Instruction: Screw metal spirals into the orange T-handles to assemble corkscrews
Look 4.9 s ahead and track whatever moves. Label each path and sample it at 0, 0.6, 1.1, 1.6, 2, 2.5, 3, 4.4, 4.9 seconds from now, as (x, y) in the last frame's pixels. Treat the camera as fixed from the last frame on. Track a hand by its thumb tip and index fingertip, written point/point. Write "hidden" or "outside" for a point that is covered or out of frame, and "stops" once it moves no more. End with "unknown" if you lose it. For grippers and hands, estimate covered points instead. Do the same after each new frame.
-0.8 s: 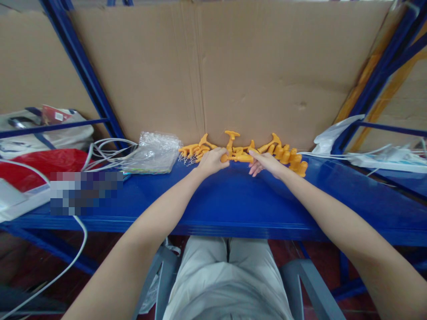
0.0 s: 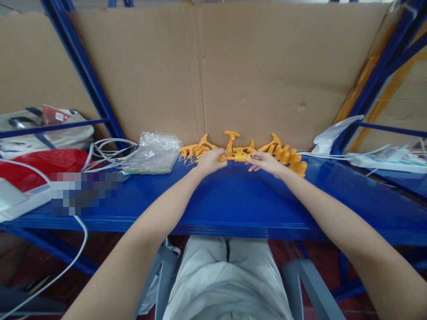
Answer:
orange corkscrew with sheath: (236, 157) (232, 165) (244, 155) stops
left hand: (223, 161)/(225, 156) (229, 167)/(231, 163) (214, 164)/(216, 157) (212, 165)/(216, 165) (214, 166)/(218, 166) (210, 162)/(215, 159) (207, 163)/(211, 158) (214, 163)/(211, 164) (214, 163)/(211, 164)
right hand: (244, 159)/(243, 157) (236, 177)/(230, 172) (249, 160)/(245, 157) (240, 142)/(238, 144) (235, 152)/(233, 153) (227, 149)/(223, 146) (221, 159)/(220, 158) (225, 155)/(224, 155) (264, 154)/(266, 152)

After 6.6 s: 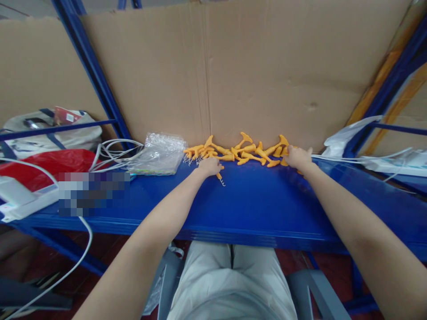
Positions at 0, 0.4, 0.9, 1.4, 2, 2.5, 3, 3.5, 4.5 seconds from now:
orange T-handle corkscrew: (219, 176) (219, 177) (218, 177) (229, 172) (232, 172) (232, 173) (232, 170) (231, 170) (234, 162)
orange corkscrew sheath: hidden hidden hidden (276, 164) (264, 165) (257, 168) (257, 167) (257, 166) (250, 160)
left hand: (221, 166)/(217, 167) (221, 165)/(217, 167) (225, 168)/(220, 169) (224, 167)/(222, 168) (227, 176)/(225, 176) (226, 176)/(225, 174) (226, 175)/(225, 173) (226, 175)/(225, 174) (230, 165)/(229, 159)
right hand: (284, 155)/(285, 153) (286, 153)/(285, 156) (285, 157)/(285, 157) (278, 156)/(278, 160) (260, 168)/(264, 166) (261, 169)/(257, 165) (260, 170)/(255, 166) (258, 169)/(255, 164) (253, 166)/(249, 156)

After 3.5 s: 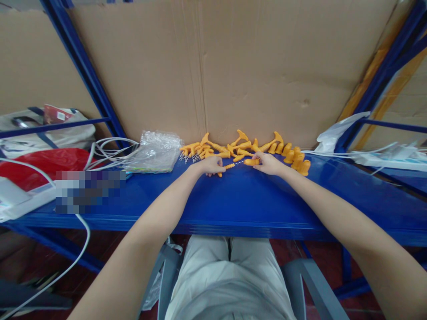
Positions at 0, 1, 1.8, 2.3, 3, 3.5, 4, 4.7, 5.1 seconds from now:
orange T-handle corkscrew: (228, 167) (230, 158) (230, 158) (229, 156) (230, 156) (230, 156) (216, 154) stops
orange corkscrew sheath: (253, 163) (246, 156) (245, 157) (245, 155) (245, 156) (245, 156) (223, 154) stops
left hand: (223, 171)/(221, 170) (226, 162)/(225, 156) (225, 161)/(226, 156) (226, 160)/(226, 154) (227, 159)/(227, 154) (228, 160)/(227, 155) (215, 157)/(214, 145) (206, 160)/(202, 155) (206, 159)/(204, 156)
right hand: (253, 165)/(251, 161) (248, 162)/(245, 153) (245, 157)/(245, 159) (246, 159)/(247, 155) (246, 156)/(249, 159) (246, 153)/(246, 158) (250, 147)/(255, 146) (245, 154)/(247, 153) (246, 165)/(242, 156)

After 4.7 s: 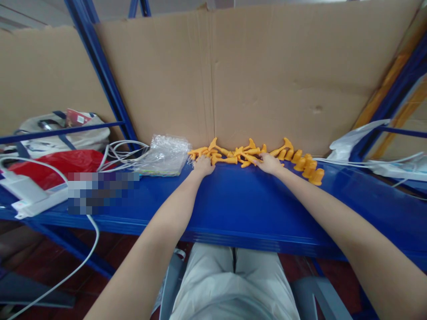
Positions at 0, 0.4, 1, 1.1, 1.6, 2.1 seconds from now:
left hand: (214, 165)/(209, 160) (213, 164)/(211, 161) (218, 166)/(222, 165) (218, 166)/(221, 166) (211, 164)/(213, 162) (210, 155)/(210, 152)
right hand: (253, 159)/(255, 159) (255, 171)/(250, 162) (254, 172)/(249, 166) stops

